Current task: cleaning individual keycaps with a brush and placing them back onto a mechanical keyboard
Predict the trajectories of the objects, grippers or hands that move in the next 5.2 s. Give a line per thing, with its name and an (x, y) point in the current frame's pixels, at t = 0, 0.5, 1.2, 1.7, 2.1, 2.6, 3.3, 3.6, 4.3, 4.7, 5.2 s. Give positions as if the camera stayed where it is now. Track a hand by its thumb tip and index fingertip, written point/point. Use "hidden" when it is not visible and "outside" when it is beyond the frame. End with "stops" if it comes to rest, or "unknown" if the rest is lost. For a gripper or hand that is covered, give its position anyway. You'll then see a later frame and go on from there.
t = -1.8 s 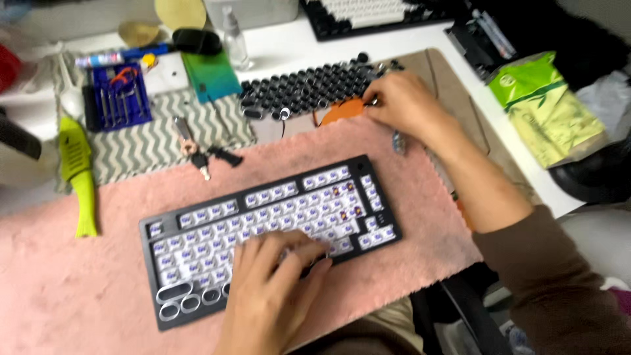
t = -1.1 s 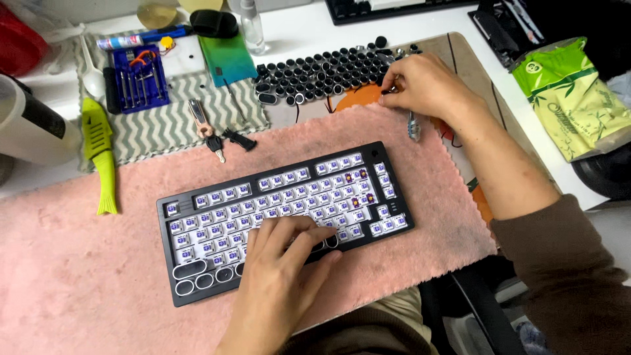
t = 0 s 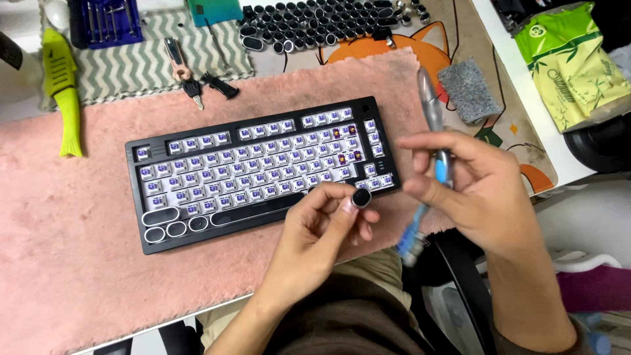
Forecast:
blue and gray toothbrush: (437, 163) (465, 165) (457, 149) (456, 149) (452, 153) (461, 144) (460, 146) (464, 144) (472, 147) (458, 152) (419, 196)
round black keycap with chrome rim: (361, 197) (370, 191) (376, 177) (379, 178) (385, 176) (397, 183) (394, 177) (386, 170) (368, 166) (377, 182) (353, 196)
left hand: (354, 205)/(360, 204) (368, 214)/(370, 203) (368, 203)/(372, 195) (371, 205)/(374, 202) (372, 206)/(376, 201) (380, 211)/(384, 208) (378, 203)/(381, 207) (374, 199)/(376, 198) (366, 198)/(375, 197) (376, 211)/(383, 207) (357, 214)/(365, 228)
right hand: (406, 187)/(401, 146) (422, 197)/(421, 183) (413, 187)/(412, 172) (412, 184)/(412, 168) (402, 195)/(402, 181) (411, 178)/(411, 170) (414, 179)/(415, 172) (415, 175)/(419, 169) (421, 186)/(423, 175) (415, 197)/(414, 187) (380, 235)/(369, 200)

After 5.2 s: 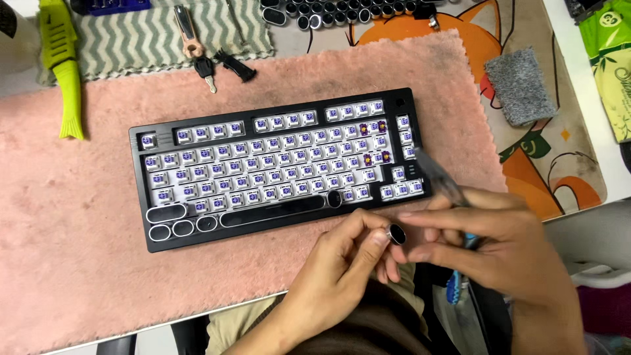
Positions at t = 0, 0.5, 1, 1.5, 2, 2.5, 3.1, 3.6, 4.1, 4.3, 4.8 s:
blue and gray toothbrush: (461, 219) (430, 208) (381, 170) (369, 176) (472, 147) (447, 148) (468, 96) (459, 20) (457, 22) (460, 19) (457, 157)
round black keycap with chrome rim: (395, 234) (376, 242) (342, 199) (343, 198) (323, 188) stops
round black keycap with chrome rim: (433, 23) (433, 23) (433, 23) (433, 23) (433, 23) (433, 23) (433, 23) hidden hidden hidden (393, 161)
black mechanical keyboard with exposed purple switches: (281, 169) (281, 169) (281, 169) (281, 169) (281, 169) (284, 164) (253, 159) stops
left hand: (386, 232)/(393, 248) (365, 231)/(380, 257) (303, 236)/(287, 264) (178, 203)/(148, 225) (62, 215)/(99, 182) (68, 200)/(130, 188) (53, 180)/(63, 168) (157, 209)/(160, 267) (196, 203)/(147, 274) (217, 196)/(167, 265) (347, 197)/(358, 171)
right hand: (409, 257)/(401, 216) (387, 254)/(374, 225) (352, 212)/(347, 190) (351, 210)/(349, 194) (430, 151)/(427, 123) (414, 137)/(425, 176) (425, 88)/(425, 85) (423, 14)/(432, 16) (424, 14)/(435, 13) (422, 17)/(434, 17) (399, 178)/(391, 145)

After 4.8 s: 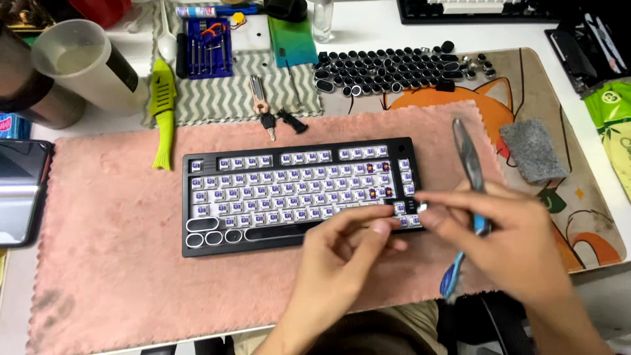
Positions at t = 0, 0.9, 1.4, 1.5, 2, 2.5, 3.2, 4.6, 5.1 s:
blue and gray toothbrush: (477, 207) (487, 262) (514, 247) (507, 240) (495, 240) (503, 231) (504, 228) (516, 227) (518, 233)
round black keycap with chrome rim: (422, 207) (413, 255) (411, 257) (411, 261) (420, 260) (416, 264) (405, 253) (415, 265) (416, 261)
left hand: (387, 232)/(395, 213) (408, 265)/(411, 258) (411, 269)/(417, 265) (409, 269)/(417, 262) (420, 271)/(425, 264) (415, 271)/(425, 269) (407, 263)/(414, 263) (424, 267)/(425, 260) (413, 263)/(412, 257)
right hand: (428, 221)/(421, 194) (437, 278)/(433, 240) (461, 266)/(461, 247) (465, 258)/(465, 245) (451, 266)/(453, 259) (470, 257)/(478, 251) (467, 249)/(480, 249) (467, 250)/(484, 260) (479, 240)/(480, 236)

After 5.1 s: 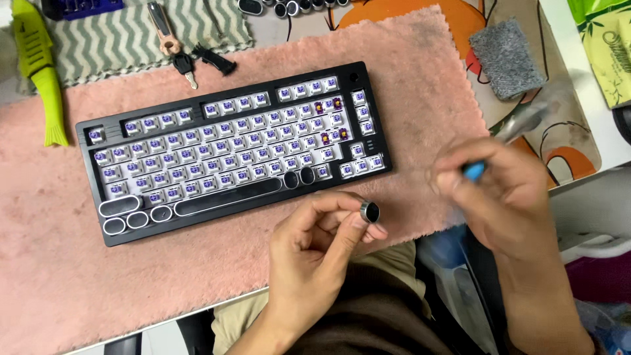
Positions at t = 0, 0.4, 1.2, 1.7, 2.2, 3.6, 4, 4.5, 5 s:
blue and gray toothbrush: (483, 163) (429, 222) (361, 165) (354, 154) (390, 129) outside outside (442, 159) (429, 202)
round black keycap with chrome rim: (370, 212) (365, 221) (324, 171) stops
rectangular black keycap: outside outside outside outside outside outside outside (358, 175) (360, 218)
left hand: (364, 216)/(363, 210) (354, 231)/(357, 220) (297, 222)/(268, 259) (328, 239)/(313, 249) (342, 224)/(330, 218) (323, 220)/(325, 202) (318, 221)/(325, 200) (336, 195)/(346, 184) (350, 230)/(358, 222)
right hand: (439, 178)/(441, 172) (371, 233)/(359, 202) (329, 187)/(313, 164) (329, 184)/(314, 164) (348, 156)/(330, 130) outside outside (376, 195)/(359, 166) (376, 229)/(358, 201)

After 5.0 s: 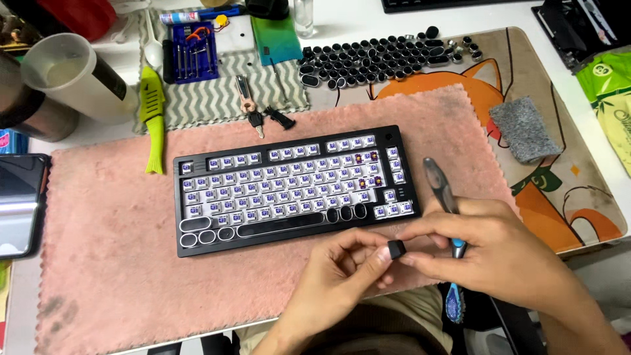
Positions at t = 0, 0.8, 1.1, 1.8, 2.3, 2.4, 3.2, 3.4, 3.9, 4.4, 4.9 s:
blue and gray toothbrush: (456, 237) (490, 191) (470, 203) (488, 202) (492, 195) (481, 206) (465, 190) (455, 199) (449, 194) stops
rectangular black keycap: (395, 248) (360, 241) (369, 239) (386, 256) (388, 254) (389, 249) (374, 228) (375, 230) (367, 230) (363, 232) (368, 236)
left hand: (388, 256)/(394, 251) (359, 250)/(362, 244) (364, 246)/(367, 243) (381, 257)/(382, 253) (383, 255)/(384, 250) (383, 260)/(385, 254) (370, 240)/(370, 238) (368, 237)/(370, 237) (364, 242)/(367, 238) (366, 246)/(368, 249) (371, 246)/(381, 236)
right hand: (410, 258)/(396, 232) (449, 210)/(442, 158) (436, 226)/(432, 214) (431, 229)/(426, 220) (429, 225)/(427, 215) (425, 241)/(421, 239) (411, 225)/(406, 223) (405, 232)/(400, 227) (405, 228)/(400, 222) (405, 223)/(402, 218) (410, 220)/(406, 213)

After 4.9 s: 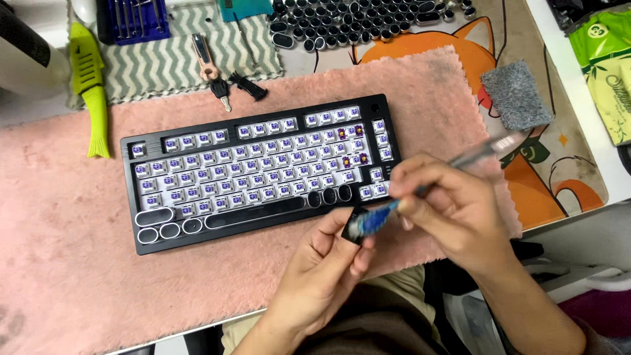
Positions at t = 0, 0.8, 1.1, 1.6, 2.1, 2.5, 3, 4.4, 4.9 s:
blue and gray toothbrush: (439, 178) (426, 180) (435, 168) (459, 190) (353, 229) (380, 153) (374, 159) (360, 178) (364, 177)
rectangular black keycap: (353, 224) (356, 223) (358, 242) (354, 252) (313, 280) (344, 175) (339, 179) stops
left hand: (355, 236)/(367, 223) (351, 232)/(350, 225) (338, 255)/(350, 240) (342, 253)/(350, 250) (303, 284)/(322, 282) (281, 276)/(255, 293) (220, 248)/(238, 310) (276, 230)/(293, 269) (299, 231)/(310, 260)
right hand: (399, 205)/(394, 198) (395, 210)/(388, 200) (405, 197)/(395, 187) (436, 204)/(449, 225) (341, 277)/(310, 252) (362, 184)/(349, 162) (355, 187)/(342, 167) (352, 195)/(345, 183) (360, 194)/(349, 179)

